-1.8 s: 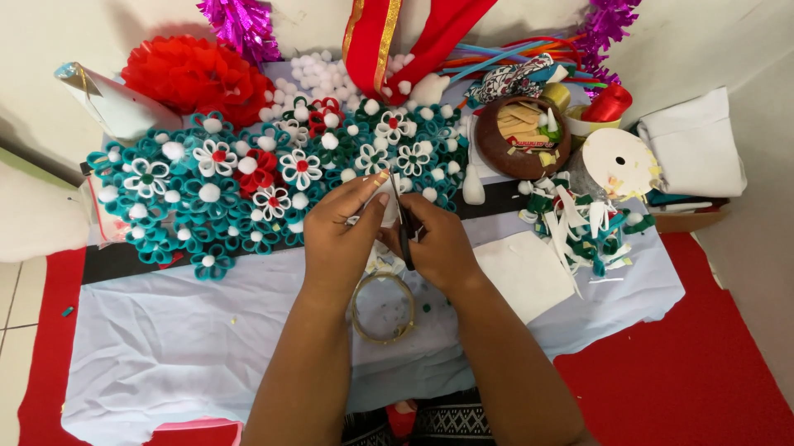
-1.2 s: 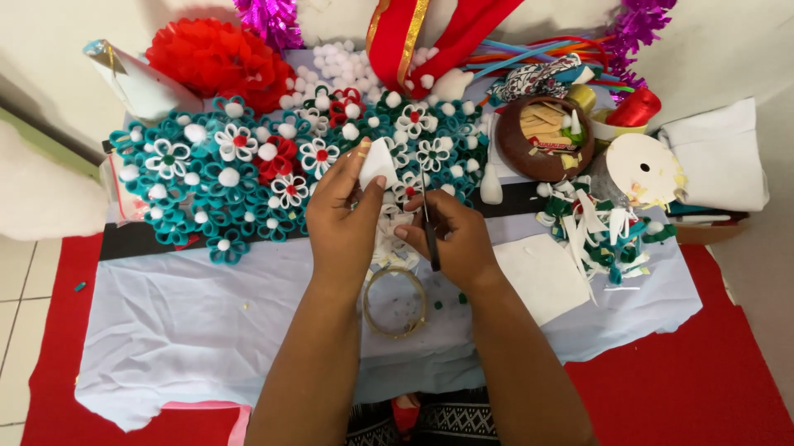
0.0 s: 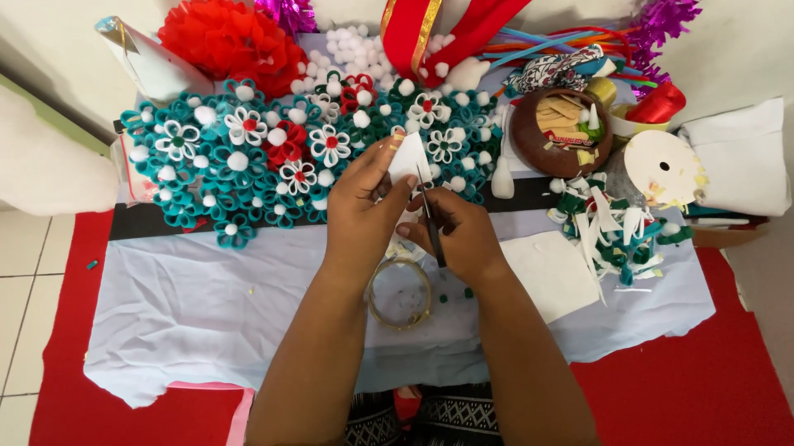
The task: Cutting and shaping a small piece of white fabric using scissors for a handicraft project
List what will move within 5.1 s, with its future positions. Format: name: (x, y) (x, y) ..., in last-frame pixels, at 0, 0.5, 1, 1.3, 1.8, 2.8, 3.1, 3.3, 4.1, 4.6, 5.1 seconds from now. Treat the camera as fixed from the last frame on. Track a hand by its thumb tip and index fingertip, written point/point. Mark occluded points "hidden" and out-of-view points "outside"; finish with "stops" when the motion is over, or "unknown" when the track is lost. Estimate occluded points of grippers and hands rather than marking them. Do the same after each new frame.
small white fabric piece: (411, 160) (410, 161) (412, 163) (412, 166) (410, 166) (408, 183) (410, 186) (411, 188) (409, 192) (408, 192) (413, 199)
left hand: (409, 180)/(394, 136) (412, 181)/(395, 138) (410, 185)/(392, 138) (409, 188)/(394, 142) (408, 185)/(398, 141) (397, 176)/(401, 155) (399, 180)/(404, 158) (400, 180)/(407, 159) (398, 180)/(404, 157) (396, 179)/(402, 160) (403, 184)/(413, 167)

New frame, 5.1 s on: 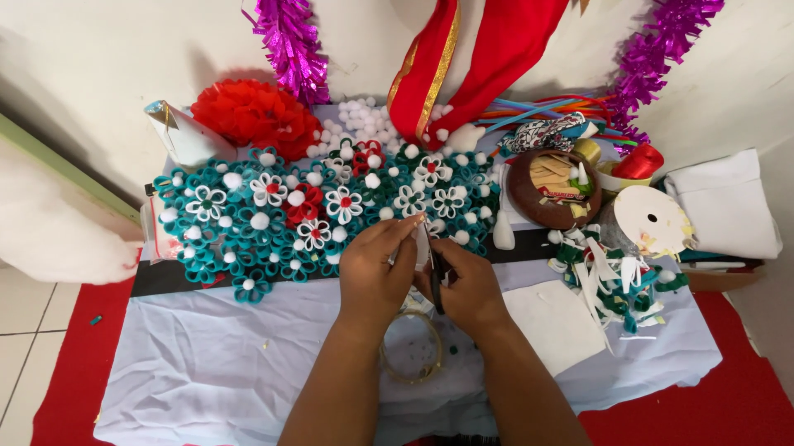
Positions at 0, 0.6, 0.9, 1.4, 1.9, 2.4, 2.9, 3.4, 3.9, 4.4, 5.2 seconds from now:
black-handled scissors: (434, 271) (433, 270) (432, 270) (432, 270) (429, 271) (425, 273) (430, 274) (431, 273) (433, 271) (443, 269) (480, 253)
small white fabric piece: (421, 245) (421, 245) (420, 245) (419, 243) (416, 239) (415, 241) (418, 242) (418, 240) (416, 235) (421, 239) (443, 265)
left hand: (411, 232)/(420, 217) (410, 233)/(421, 216) (410, 232)/(421, 214) (408, 230)/(419, 210) (407, 232)/(418, 213) (406, 232)/(417, 212) (405, 230)/(416, 209) (408, 231)/(417, 209) (407, 233)/(412, 205) (411, 232)/(423, 216) (437, 252)/(450, 234)
right hand: (413, 268)/(416, 258) (416, 268)/(416, 257) (415, 272)/(417, 256) (413, 272)/(417, 254) (412, 274)/(414, 256) (410, 276)/(409, 258) (404, 275)/(413, 256) (408, 276)/(414, 258) (409, 276)/(414, 256) (414, 268)/(422, 251) (453, 251)/(467, 243)

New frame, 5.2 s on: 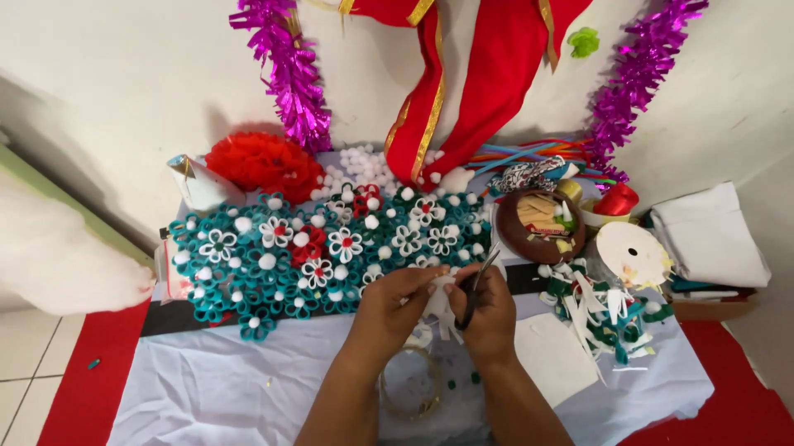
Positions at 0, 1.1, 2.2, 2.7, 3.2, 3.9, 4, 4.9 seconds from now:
black-handled scissors: (474, 285) (434, 303) (455, 301) (439, 309) (431, 304) (435, 308) (433, 303) (434, 301)
small white fabric piece: (439, 297) (397, 251) (414, 264) (406, 253) (410, 250) (412, 254) (411, 247) (415, 253)
left hand: (433, 285)/(444, 268) (396, 261)/(389, 233) (407, 266)/(412, 244) (405, 261)/(397, 235) (407, 267)/(397, 235) (418, 269)/(406, 236) stops
right hand: (449, 284)/(462, 276) (407, 310)/(417, 291) (427, 301)/(437, 284) (411, 319)/(420, 298) (404, 312)/(416, 294) (405, 316)/(418, 296) (404, 316)/(418, 298) (409, 309)/(417, 293)

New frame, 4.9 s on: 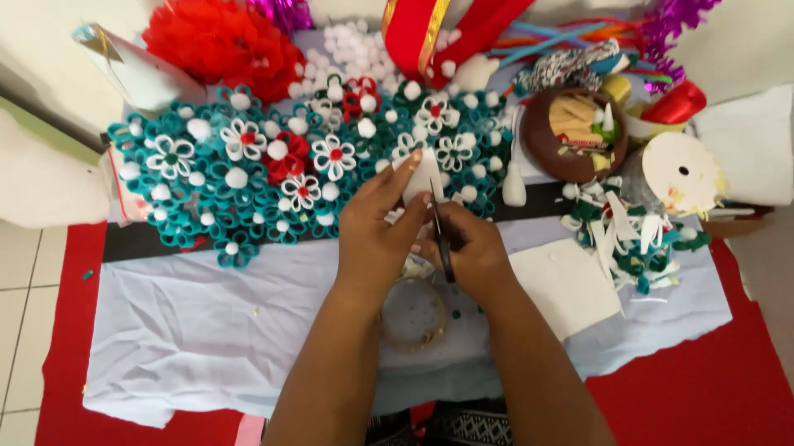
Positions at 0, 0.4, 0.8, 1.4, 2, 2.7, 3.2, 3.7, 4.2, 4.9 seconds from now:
black-handled scissors: (440, 232) (442, 232) (440, 225) (436, 235) (440, 236) (439, 238) (437, 235) (447, 235) (450, 232) (459, 227)
small white fabric piece: (422, 177) (422, 176) (423, 168) (417, 180) (421, 178) (421, 178) (419, 176) (434, 189) (440, 189) (433, 196)
left hand: (425, 195)/(414, 152) (425, 194)/(414, 150) (425, 194)/(412, 151) (416, 199)/(406, 155) (424, 198)/(416, 155) (426, 196)/(415, 152) (422, 195)/(412, 150) (443, 208)/(434, 161) stops
right hand: (411, 241)/(421, 223) (410, 237)/(421, 223) (414, 236)/(422, 218) (410, 240)/(416, 222) (414, 239)/(422, 223) (412, 240)/(421, 224) (411, 242)/(421, 224) (422, 232)/(438, 192) (430, 221)/(447, 187) (433, 231)/(446, 187)

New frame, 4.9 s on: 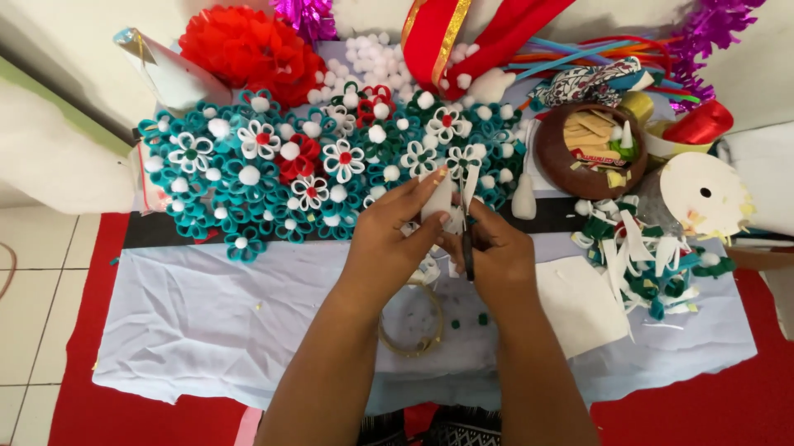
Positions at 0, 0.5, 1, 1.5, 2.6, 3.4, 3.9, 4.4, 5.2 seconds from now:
black-handled scissors: (466, 235) (493, 271) (470, 243) (477, 237) (468, 239) (463, 242) (462, 241) (455, 247) (451, 246)
small white fabric piece: (439, 201) (433, 194) (427, 192) (434, 190) (424, 177) (436, 184) (430, 182) stops
left hand: (446, 215)/(444, 170) (426, 201)/(430, 167) (421, 201)/(416, 167) (431, 199)/(431, 164) (418, 193)/(416, 155) (438, 204)/(425, 160) (435, 199)/(420, 158) (435, 200)/(416, 156) (435, 199)/(413, 154)
right hand: (440, 237)/(456, 195) (462, 286)/(489, 232) (437, 239)/(451, 218) (444, 232)/(453, 221) (432, 244)/(446, 221) (427, 248)/(437, 226) (424, 250)/(437, 227) (422, 255)/(434, 232) (422, 248)/(433, 232)

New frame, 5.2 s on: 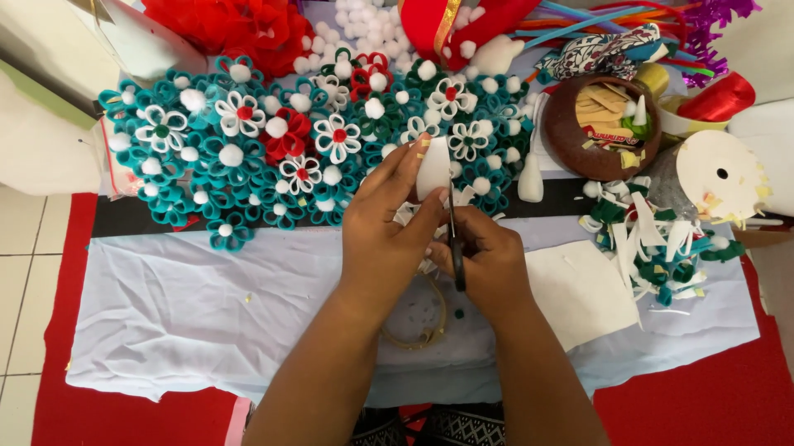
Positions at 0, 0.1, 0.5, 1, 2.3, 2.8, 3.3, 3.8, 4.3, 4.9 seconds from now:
black-handled scissors: (455, 238) (454, 238) (452, 233) (457, 240) (469, 235) (476, 230) (502, 219) (516, 224) (455, 238) (457, 236)
small white fabric piece: (433, 167) (432, 168) (430, 168) (437, 170) (458, 186) (468, 194) (464, 186) (435, 165) (443, 163) (446, 167)
left hand: (441, 189)/(418, 138) (440, 189)/(417, 139) (439, 190)/(416, 139) (446, 196)/(427, 144) (463, 207)/(453, 154) (469, 216)/(465, 163) (467, 209)/(464, 157) (428, 185)/(415, 143) (442, 185)/(423, 137) (445, 190)/(428, 141)
right hand: (424, 241)/(436, 223) (423, 241)/(435, 223) (422, 239)/(435, 222) (426, 239)/(447, 196) (454, 228)/(458, 212) (471, 218)/(464, 212) (465, 211)/(485, 205) (476, 228)/(482, 195) (420, 239)/(434, 220) (425, 238)/(437, 224)

